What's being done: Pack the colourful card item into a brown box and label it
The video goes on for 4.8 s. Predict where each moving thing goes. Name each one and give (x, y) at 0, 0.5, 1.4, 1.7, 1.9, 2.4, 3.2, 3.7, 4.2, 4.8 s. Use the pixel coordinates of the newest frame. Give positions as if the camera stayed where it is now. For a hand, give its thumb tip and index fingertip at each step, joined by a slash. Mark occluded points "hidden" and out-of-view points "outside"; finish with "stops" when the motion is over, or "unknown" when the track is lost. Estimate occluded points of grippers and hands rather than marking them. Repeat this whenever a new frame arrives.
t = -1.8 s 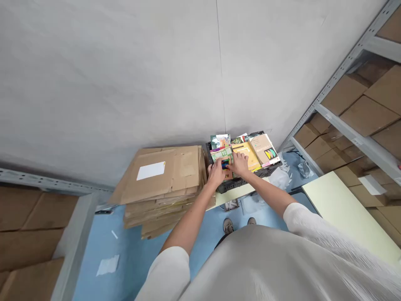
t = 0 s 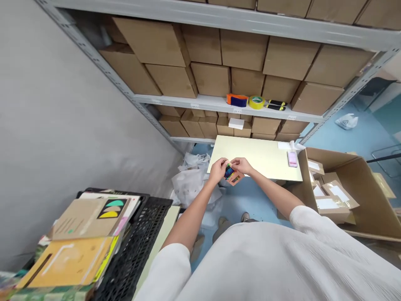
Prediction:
colourful pink card pack: (232, 174) (231, 151) (232, 150) (232, 150) (232, 151) (232, 150) (227, 148) (228, 145) (227, 150) (225, 150)
left hand: (226, 163)/(228, 161) (223, 148)/(222, 146) (227, 155)/(227, 151) (228, 158)/(228, 153) (228, 157)/(229, 152) (230, 156)/(230, 152) (223, 151)/(223, 150) (229, 145)/(228, 147) (224, 150)/(225, 149) (219, 161)/(224, 157)
right hand: (228, 166)/(230, 166) (237, 151)/(240, 149) unknown

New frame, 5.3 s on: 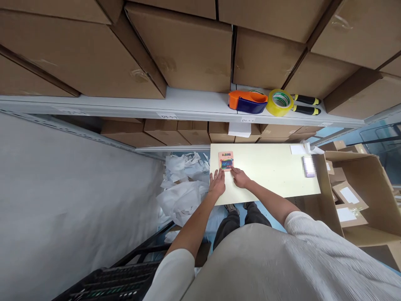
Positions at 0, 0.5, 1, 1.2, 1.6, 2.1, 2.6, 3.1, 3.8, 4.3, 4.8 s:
colourful pink card pack: (226, 161) (219, 155) stops
black and yellow utility knife: (305, 110) (305, 110) (305, 110) (305, 110) (305, 110) (304, 110) (301, 109) (313, 119) (296, 164) (292, 165) (294, 171)
left hand: (222, 183)/(224, 171) (217, 176)/(218, 162) (226, 174)/(225, 161) (233, 172)/(232, 161) (252, 170)/(252, 159) (265, 170)/(262, 160) (262, 172)/(258, 164) (263, 173)/(260, 166) (264, 184)/(261, 177) (263, 185)/(261, 178) (261, 178)/(258, 171)
right hand: (235, 179)/(229, 172) (228, 173)/(223, 164) (241, 169)/(238, 160) (255, 166)/(252, 157) (288, 150)/(286, 140) (307, 120)/(304, 110) (306, 114)/(299, 109) (316, 127)/(314, 119) (296, 170)/(296, 168) (291, 170)/(291, 169) (296, 154)/(295, 153)

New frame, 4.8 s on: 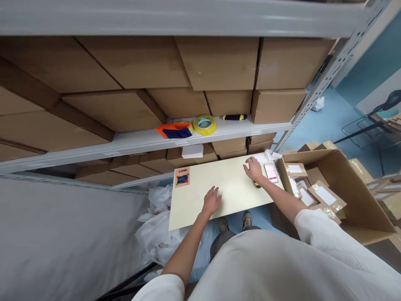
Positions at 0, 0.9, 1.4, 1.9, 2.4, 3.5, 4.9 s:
orange and blue tape dispenser: (175, 130) (174, 132) (179, 147) (230, 173) (245, 177) stops
left hand: (219, 195)/(218, 188) (189, 194)/(190, 186) (195, 195)/(197, 187) (213, 200)/(215, 193) (217, 206)/(219, 199) (208, 198)/(210, 189) (159, 271)/(154, 260)
right hand: (245, 165)/(245, 164) (184, 135)/(180, 131) (188, 156)/(187, 152) (236, 180)/(235, 177) (247, 185)/(246, 182) (233, 184)/(235, 181) (169, 235)/(170, 230)

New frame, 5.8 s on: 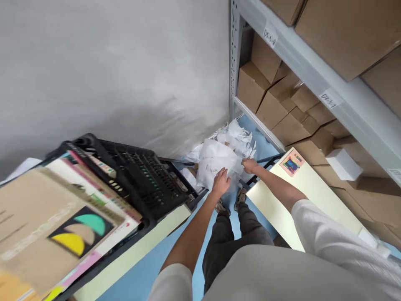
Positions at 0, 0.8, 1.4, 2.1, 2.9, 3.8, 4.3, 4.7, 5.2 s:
white foam wrapping sheet: (221, 161) (222, 158) (232, 161) (271, 180) (289, 202) (286, 200) (283, 199) stops
left hand: (229, 177)/(228, 169) (229, 166)/(232, 155) (232, 157)/(235, 155) (258, 189)/(262, 186) (269, 209)/(272, 206) (270, 203)/(277, 192) (263, 195)/(272, 185) (269, 200)/(275, 188) (268, 199)/(273, 186)
right hand: (245, 168)/(243, 167) (239, 164)/(234, 163) (248, 161)/(245, 148) (299, 196)/(292, 185) (307, 229)/(304, 214) (288, 222)/(292, 211) (290, 220)/(295, 210) (288, 217)/(292, 206) (294, 216)/(300, 207)

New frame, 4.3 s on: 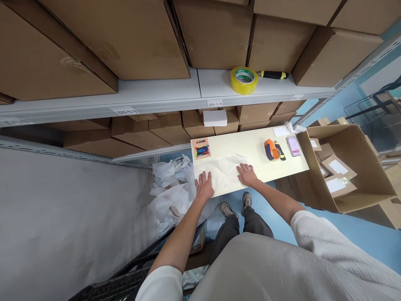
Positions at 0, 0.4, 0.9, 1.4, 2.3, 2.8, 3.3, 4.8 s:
colourful pink card pack: (202, 148) (202, 148) (202, 148) (202, 148) (202, 148) (202, 149) (201, 149) (235, 168)
left hand: (210, 186)/(209, 173) (216, 183)/(213, 172) (215, 184)/(211, 173) (220, 180)/(212, 168) (215, 181)/(210, 169) (215, 183)/(210, 170) (215, 183)/(210, 170) (231, 181)/(231, 170)
right hand: (238, 175)/(237, 166) (235, 176)/(233, 167) (238, 170)/(237, 161) (232, 173)/(233, 161) (217, 160)/(217, 157) (208, 154)/(213, 155) (211, 152)/(212, 154) (245, 175)/(243, 174)

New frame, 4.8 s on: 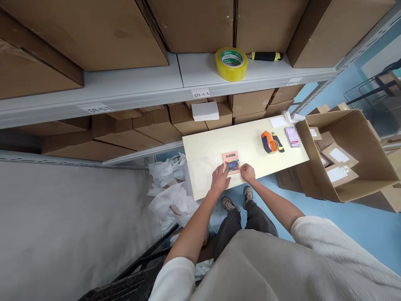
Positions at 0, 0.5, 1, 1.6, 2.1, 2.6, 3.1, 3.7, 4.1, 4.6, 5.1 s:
colourful pink card pack: (231, 163) (231, 164) (230, 164) (228, 164) (228, 162) (228, 163) (241, 157) (231, 156) (228, 160) (229, 160) (240, 155)
left hand: (228, 177)/(228, 166) (228, 178)/(229, 167) (226, 176)/(229, 166) (225, 177)/(226, 168) (231, 175)/(235, 170) (233, 176)/(235, 169) (247, 169)/(244, 160) (231, 163)/(232, 162) (222, 167)/(223, 165) (225, 169)/(224, 162) (237, 167)/(237, 161)
right hand: (243, 170)/(240, 169) (242, 168)/(242, 166) (245, 165)/(246, 163) (235, 168)/(234, 166) (238, 166)/(237, 163) (238, 165)/(239, 161) (245, 160)/(247, 155) (236, 157)/(233, 158) (237, 162)/(235, 160) (238, 162)/(237, 158) (248, 158)/(246, 155)

